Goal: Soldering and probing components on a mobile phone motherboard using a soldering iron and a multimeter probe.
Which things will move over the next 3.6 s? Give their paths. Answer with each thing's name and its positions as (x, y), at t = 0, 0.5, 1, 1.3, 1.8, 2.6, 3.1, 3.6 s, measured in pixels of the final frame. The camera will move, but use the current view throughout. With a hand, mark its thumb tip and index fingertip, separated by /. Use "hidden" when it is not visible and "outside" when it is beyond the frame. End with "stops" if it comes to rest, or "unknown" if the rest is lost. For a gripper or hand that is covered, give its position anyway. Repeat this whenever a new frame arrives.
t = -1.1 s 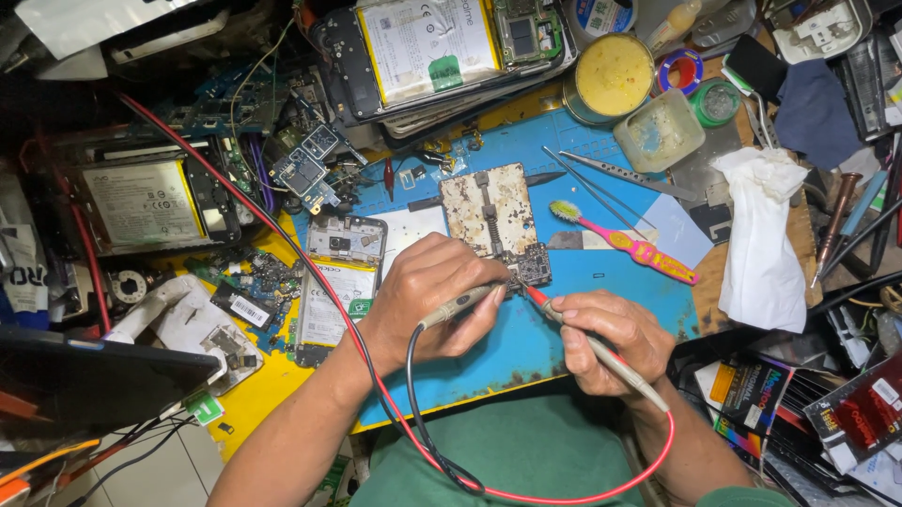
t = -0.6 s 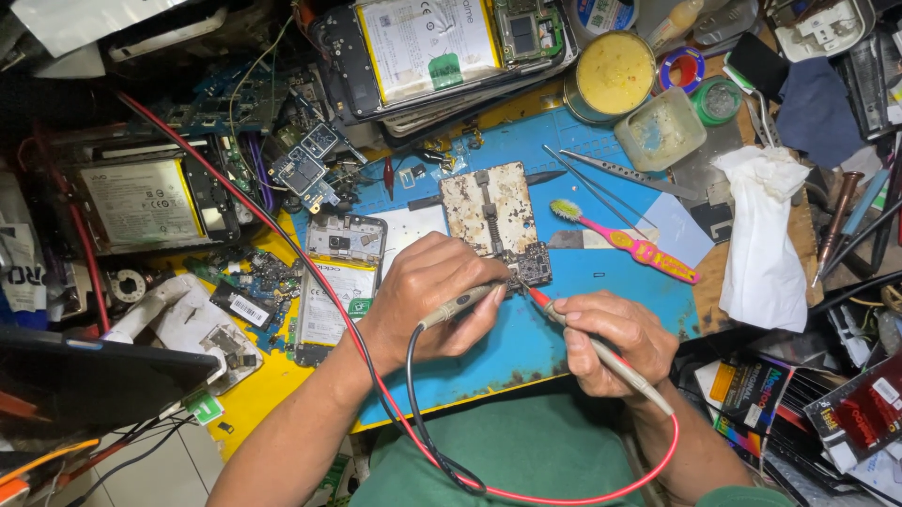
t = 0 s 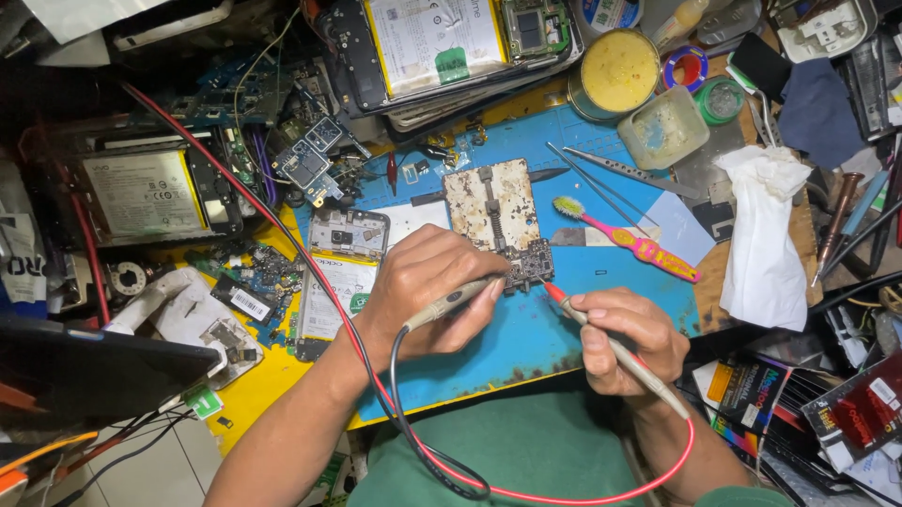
red multimeter probe: (615, 348) (622, 335) (583, 321) stops
black multimeter probe: (450, 300) (420, 321) (414, 338) (416, 335) (424, 329) (440, 329) stops
pink and yellow toothbrush: (626, 239) (626, 239) (626, 239) (624, 242) (617, 242) (598, 271) (616, 259) (600, 276)
left hand: (498, 284)/(510, 272) (475, 292)/(489, 276) (473, 296)/(486, 274) (475, 296)/(486, 272) (480, 294)/(491, 276) (490, 301)/(497, 289) stops
right hand: (588, 327)/(592, 318) (597, 313)/(608, 314) (601, 322)/(579, 313) (618, 248)/(620, 230) (597, 237)/(601, 217) (591, 278)/(570, 265) (602, 268)/(584, 260) (594, 275)/(575, 267)

